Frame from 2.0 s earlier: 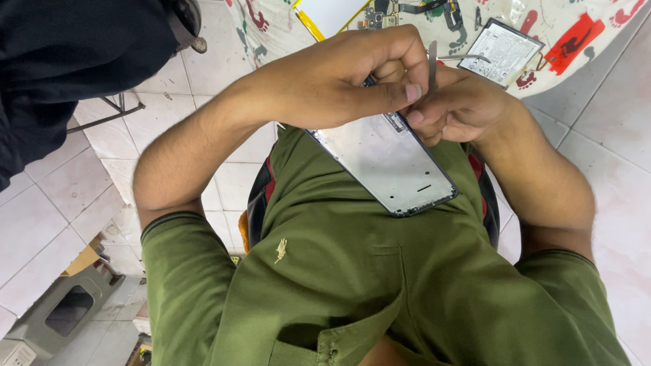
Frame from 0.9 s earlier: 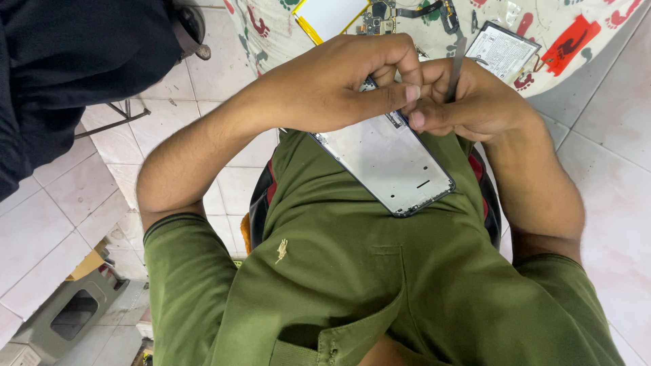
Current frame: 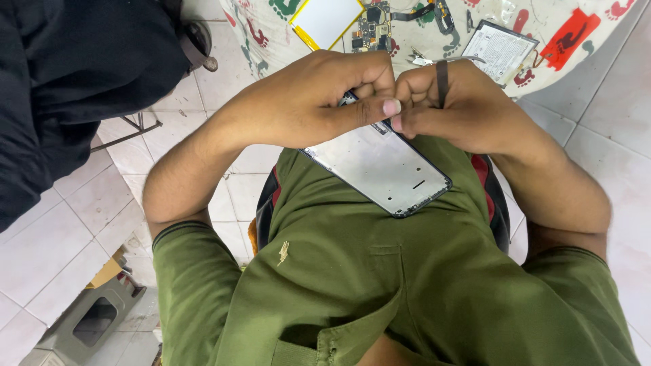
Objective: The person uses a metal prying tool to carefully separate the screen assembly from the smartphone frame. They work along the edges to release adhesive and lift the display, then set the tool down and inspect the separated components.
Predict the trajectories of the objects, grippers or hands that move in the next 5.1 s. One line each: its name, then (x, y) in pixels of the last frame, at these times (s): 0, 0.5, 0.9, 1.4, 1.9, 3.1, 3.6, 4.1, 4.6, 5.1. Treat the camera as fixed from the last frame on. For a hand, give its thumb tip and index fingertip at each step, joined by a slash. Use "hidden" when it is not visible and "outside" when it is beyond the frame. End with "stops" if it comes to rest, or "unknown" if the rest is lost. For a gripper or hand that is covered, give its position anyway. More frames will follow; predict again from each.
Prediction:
blue-edged smartphone frame with silver plate: (368, 154) (367, 155) (373, 156) (369, 158) (363, 158) (356, 156) stops
thin flat metal prying tool: (442, 94) (438, 82) (416, 84) (436, 87) (449, 106) (452, 120) (454, 120) (454, 120) (450, 99) (444, 90)
left hand: (392, 111)/(377, 104) (393, 116)/(378, 109) (404, 120)/(388, 110) (393, 126)/(392, 122) (384, 115)/(382, 116) (374, 108)/(370, 117) (377, 108)/(372, 117) (376, 109)/(369, 117) (379, 109)/(369, 113) (381, 108)/(369, 96)
right hand: (403, 125)/(398, 122) (401, 129)/(393, 124) (395, 133)/(375, 122) (397, 142)/(380, 132) (411, 152)/(393, 139) (403, 144)/(394, 132) (403, 143)/(394, 131) (403, 144)/(394, 130) (399, 126)/(390, 112) (398, 122)/(390, 114)

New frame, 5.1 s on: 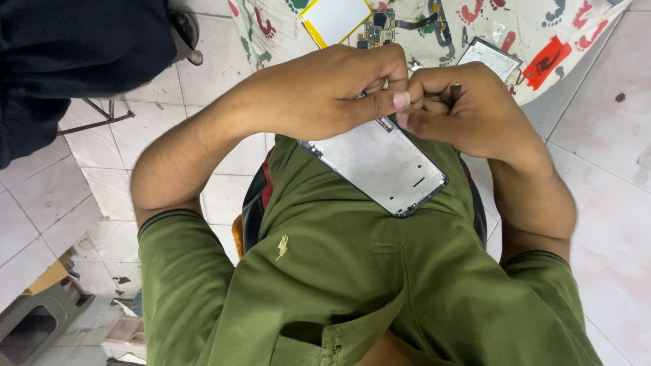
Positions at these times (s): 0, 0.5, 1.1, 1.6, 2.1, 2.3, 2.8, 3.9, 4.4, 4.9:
blue-edged smartphone frame with silver plate: (368, 154) (372, 153) (376, 154) (382, 156) (376, 154) (377, 154) (379, 156) (377, 159) stops
thin flat metal prying tool: (454, 96) hidden hidden (485, 103) (471, 92) (474, 89) (471, 88) (463, 90) (466, 101) (466, 104)
left hand: (403, 104)/(388, 93) (413, 107)/(406, 95) (410, 101)/(402, 97) (405, 103)/(394, 98) (406, 97)/(403, 90) (408, 96)/(401, 90) (411, 101)/(408, 92) (420, 107)/(420, 91) (413, 109)/(408, 94) (415, 112)/(414, 97)
right hand: (407, 123)/(401, 114) (419, 110)/(428, 101) (417, 97)/(430, 85) (418, 113)/(423, 109) (421, 134)/(425, 128) (423, 134)/(426, 127) (424, 134)/(429, 128) (416, 138)/(413, 126) (411, 138)/(410, 128) (410, 140)/(409, 131)

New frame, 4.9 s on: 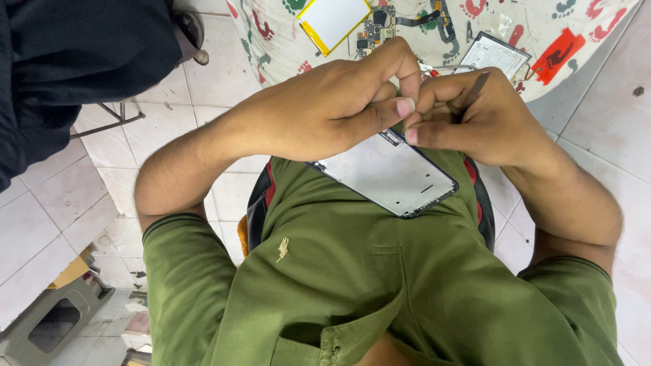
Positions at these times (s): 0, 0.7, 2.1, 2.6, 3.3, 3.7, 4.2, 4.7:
thin flat metal prying tool: (470, 98) (451, 74) (469, 87) (444, 90) (446, 103) (448, 100) (455, 98) (549, 114)
left hand: (412, 109)/(411, 93) (408, 105)/(406, 87) (412, 114)/(410, 94) (412, 119)/(405, 100) (414, 123)/(405, 125) (404, 119)/(401, 117) (405, 118)/(411, 114) (405, 112)/(397, 113)
right hand: (412, 137)/(410, 128) (419, 135)/(405, 124) (430, 137)/(425, 132) (416, 142)/(404, 128) (415, 143)/(406, 138) (412, 135)/(412, 133) (412, 130)/(405, 130) (512, 89)/(469, 106)

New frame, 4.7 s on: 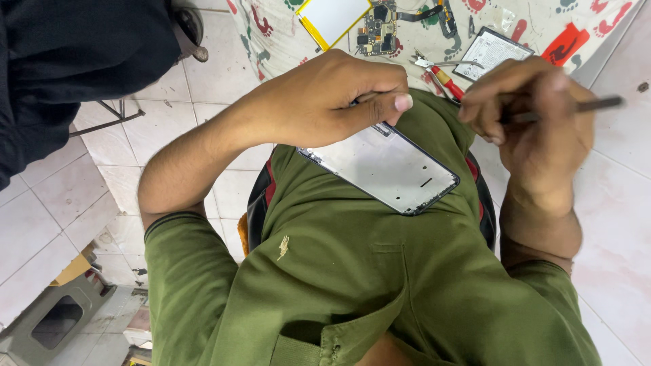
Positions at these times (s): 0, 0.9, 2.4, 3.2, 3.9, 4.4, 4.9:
blue-edged smartphone frame with silver plate: (372, 154) (369, 156) (371, 158) (374, 167) (375, 167) (380, 174) (378, 173)
thin flat metal prying tool: (554, 112) (462, 183) (449, 189) (443, 200) (443, 194) (444, 197) (450, 203)
left hand: (407, 109)/(398, 111) (400, 103)/(388, 111) (369, 105)/(385, 114) (380, 119)/(384, 123) (378, 120)/(381, 124) (376, 139)/(385, 131) (362, 140)/(380, 132)
right hand: (517, 85)/(473, 103) (415, 181)/(418, 149) (407, 167)/(411, 157) (408, 178)/(409, 164) (405, 174)/(406, 167) (408, 179)/(410, 169) (404, 190)/(412, 175)

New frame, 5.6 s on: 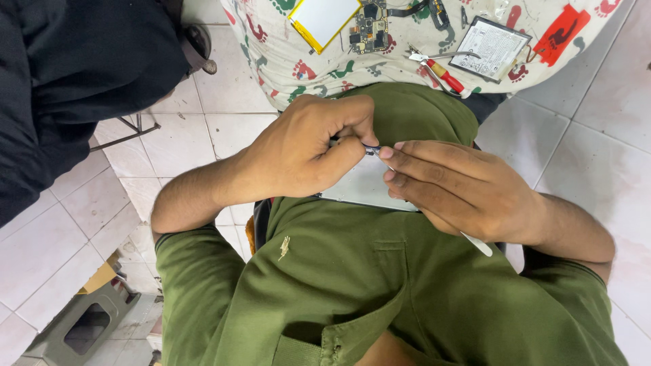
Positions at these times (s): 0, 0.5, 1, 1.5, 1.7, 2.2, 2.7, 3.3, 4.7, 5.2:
thin flat metal prying tool: (435, 205) (445, 191) (452, 162) (450, 170) (451, 167) (452, 175) (453, 200) (452, 198) (454, 193) (451, 198)
left hand: (360, 138)/(359, 141) (351, 148)/(364, 136) (351, 140)/(361, 132) (340, 142)/(345, 139) (337, 139)/(348, 132) (333, 144)/(342, 137) (335, 164)/(344, 156) (338, 162)/(339, 151) stops
right hand: (400, 187)/(400, 176) (402, 183)/(401, 167) (409, 157)/(405, 145) (406, 163)/(405, 148) (407, 162)/(406, 147) (408, 167)/(408, 152) (413, 195)/(420, 178) (409, 193)/(416, 177) (413, 186)/(419, 172) (409, 194)/(416, 178)

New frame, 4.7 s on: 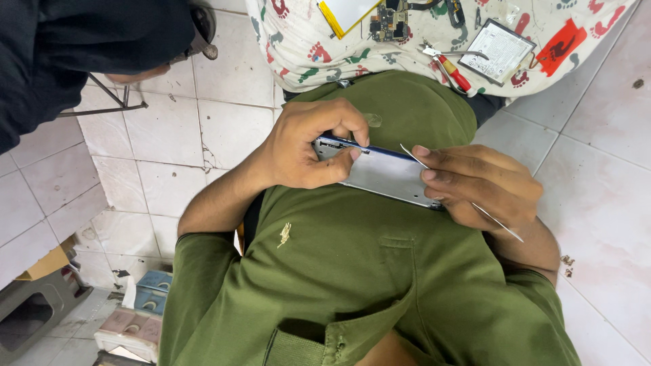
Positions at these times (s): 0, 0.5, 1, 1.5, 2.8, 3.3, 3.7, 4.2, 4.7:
blue-edged smartphone frame with silver plate: (378, 170) (375, 173) (373, 170) (360, 106) (360, 76) (369, 69) (375, 73) (371, 51) (359, 43)
thin flat metal prying tool: (462, 193) (459, 197) (466, 201) (492, 124) hidden hidden hidden hidden hidden
left hand: (349, 152)/(356, 140) (347, 155)/(354, 144) (346, 163)/(355, 150) (336, 98)/(327, 67) (330, 5)/outside outside outside outside outside
right hand: (420, 184)/(431, 170) (418, 191)/(429, 175) (432, 191)/(444, 181) (486, 116)/(484, 111) unknown

